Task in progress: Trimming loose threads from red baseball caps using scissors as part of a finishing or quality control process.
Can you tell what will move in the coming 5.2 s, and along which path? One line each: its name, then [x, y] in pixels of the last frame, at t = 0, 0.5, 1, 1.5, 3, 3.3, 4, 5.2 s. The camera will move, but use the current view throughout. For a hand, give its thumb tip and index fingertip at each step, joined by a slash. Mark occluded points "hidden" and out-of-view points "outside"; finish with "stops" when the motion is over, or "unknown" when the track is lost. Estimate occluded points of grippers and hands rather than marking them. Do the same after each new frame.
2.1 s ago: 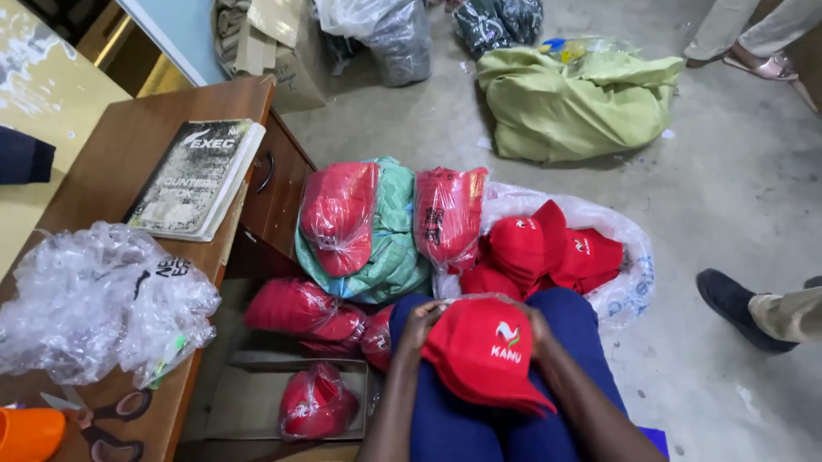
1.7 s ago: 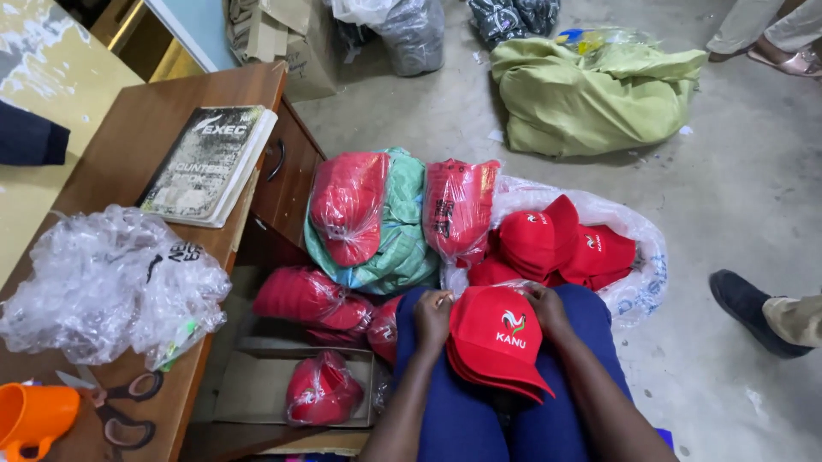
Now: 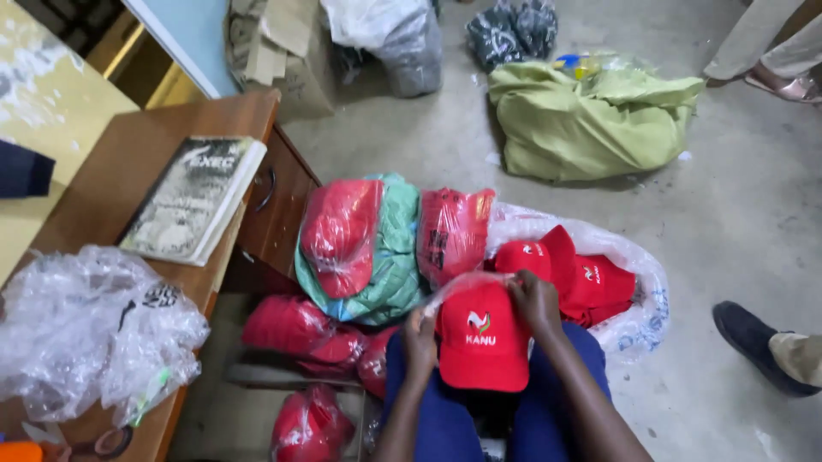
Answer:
stack of red caps in a clear plastic bag: [482, 334] [475, 332] [478, 324] [491, 335] outside [482, 461] [463, 383] [462, 389]
left hand: [428, 314]/[431, 309] [433, 323]/[428, 311] [417, 330]/[416, 326] [400, 334]/[406, 333] [454, 457]/outside [476, 319]/[483, 317] outside outside/[481, 445]
right hand: [513, 278]/[521, 279] [537, 308]/[534, 305] [537, 329]/[543, 321] [563, 316]/[562, 302] [486, 431]/[518, 453] [513, 372]/[472, 363] [456, 303]/[450, 309] [467, 307]/[470, 311]

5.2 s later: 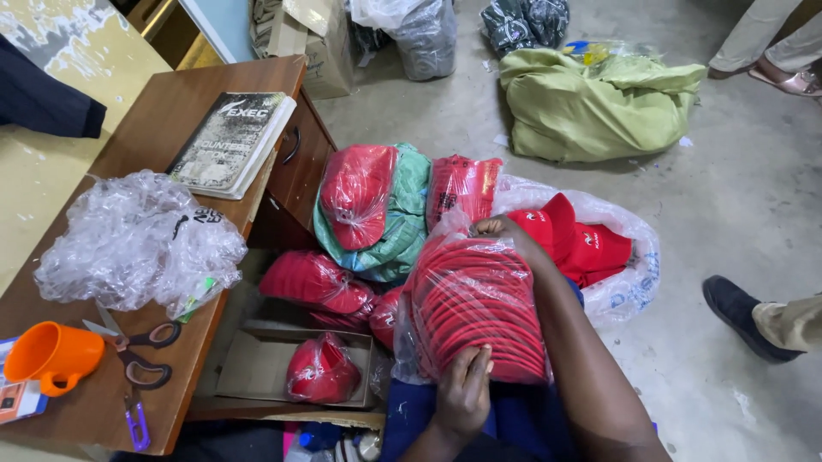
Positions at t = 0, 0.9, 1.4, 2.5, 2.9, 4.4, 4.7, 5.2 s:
stack of red caps in a clear plastic bag: [473, 308] [471, 310] [469, 317] [471, 323] [472, 325] [473, 331] [475, 337] [484, 350]
left hand: [489, 365]/[488, 346] [480, 354]/[476, 331] [476, 346]/[470, 320] [468, 340]/[464, 315] [467, 333]/[462, 308] [464, 337]/[466, 301] [457, 363]/[462, 329] [432, 442]/[490, 392]
right hand: [478, 245]/[481, 246] [478, 252]/[477, 254] [477, 254]/[478, 259] [470, 264]/[472, 272] [470, 268]/[474, 276] [472, 278]/[476, 287] [481, 311]/[475, 314] [568, 333]/[577, 320]

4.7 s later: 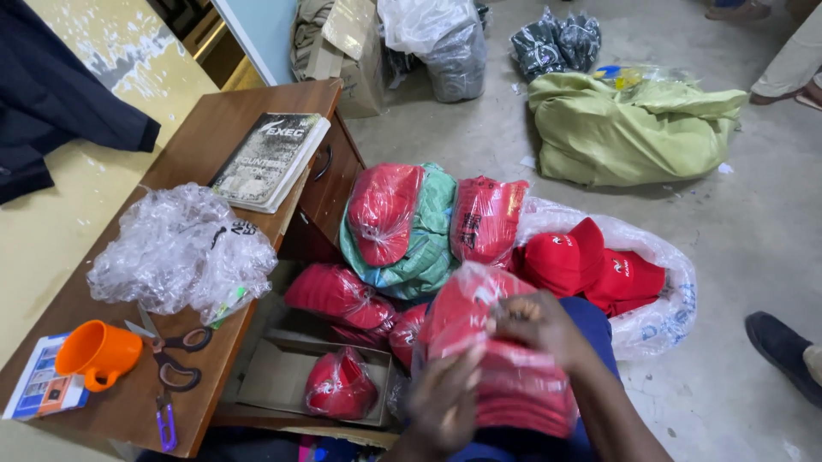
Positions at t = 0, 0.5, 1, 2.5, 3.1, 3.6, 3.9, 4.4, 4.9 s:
stack of red caps in a clear plastic bag: [495, 353] [503, 365] [459, 362] [457, 362] [469, 364] [461, 372] stops
left hand: [475, 377]/[482, 343] [450, 450]/[508, 406] [467, 454]/[491, 450] [487, 359]/[475, 365] [474, 426]/[481, 405] [534, 385]/[532, 377] [529, 412]/[538, 379] [498, 353]/[494, 358] [509, 385]/[516, 331]
right hand: [501, 328]/[495, 330] [589, 353]/[598, 340] [533, 424]/[548, 421] [485, 428]/[476, 331] [539, 439]/[527, 440] [521, 367]/[510, 359] [515, 380]/[491, 340] [513, 372]/[512, 343] [521, 363]/[511, 346]

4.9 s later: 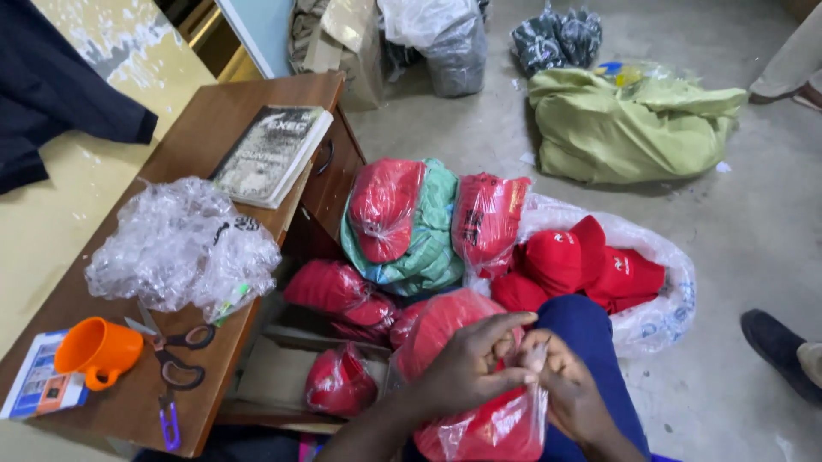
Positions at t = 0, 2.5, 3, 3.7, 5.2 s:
left hand: [525, 384]/[535, 329] [572, 461]/[587, 446] [492, 384]/[503, 369] [501, 390]/[510, 368] [494, 396]/[488, 396]

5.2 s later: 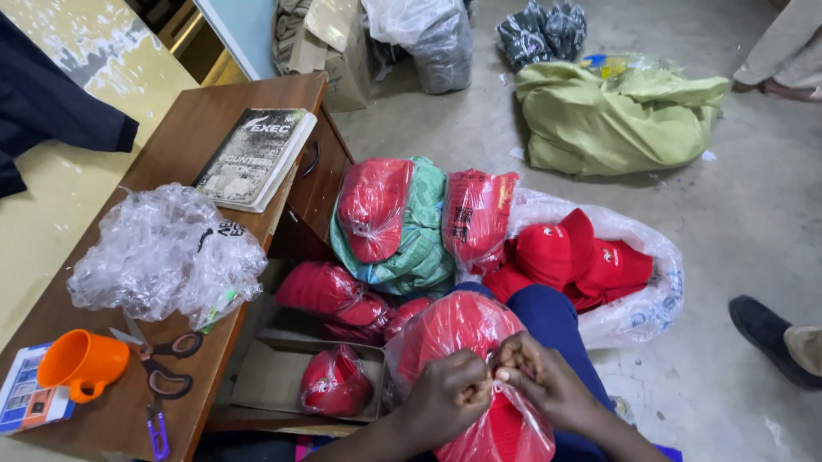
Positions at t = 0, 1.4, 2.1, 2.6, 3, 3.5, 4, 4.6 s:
left hand: [485, 395]/[478, 396] [482, 370]/[486, 368] [455, 383]/[470, 376] [468, 387]/[475, 366] [479, 381]/[477, 365] [483, 375]/[492, 360] [472, 368]/[484, 364] [488, 370]/[489, 358]
right hand: [502, 376]/[503, 365] [490, 382]/[488, 370] [501, 406]/[500, 408] [487, 376]/[495, 380] [484, 382]/[489, 376] [485, 380]/[498, 374] [492, 377]/[487, 374] [490, 374]/[485, 366]

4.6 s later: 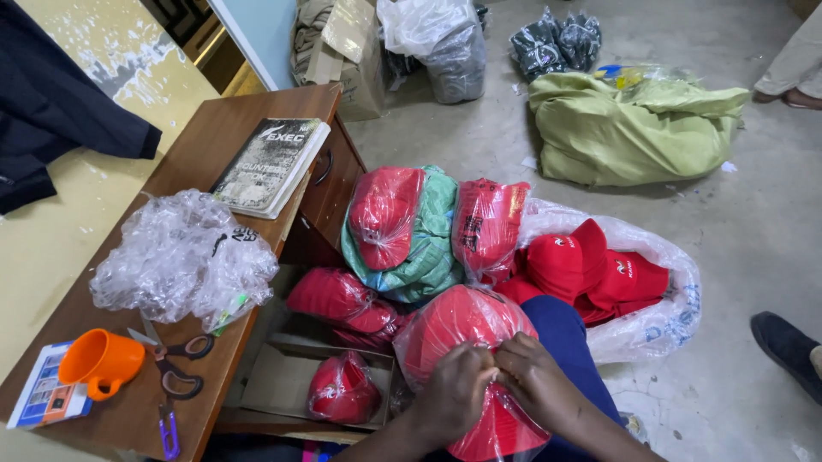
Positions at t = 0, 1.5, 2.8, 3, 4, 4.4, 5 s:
stack of red caps in a clear plastic bag: [471, 367] [471, 365] [474, 364] [475, 367] [439, 355] [385, 356] [390, 327]
left hand: [491, 375]/[492, 363] [479, 383]/[494, 369] [491, 375]/[494, 367] [488, 372]/[487, 370] [378, 357]/[401, 348] [336, 374]/[357, 359] [372, 341]/[381, 341]
right hand: [494, 379]/[489, 371] [501, 375]/[497, 382] [512, 381]/[504, 368] [513, 391]/[503, 379] [483, 332]/[481, 305] [406, 309]/[407, 307] [417, 332]/[419, 318]

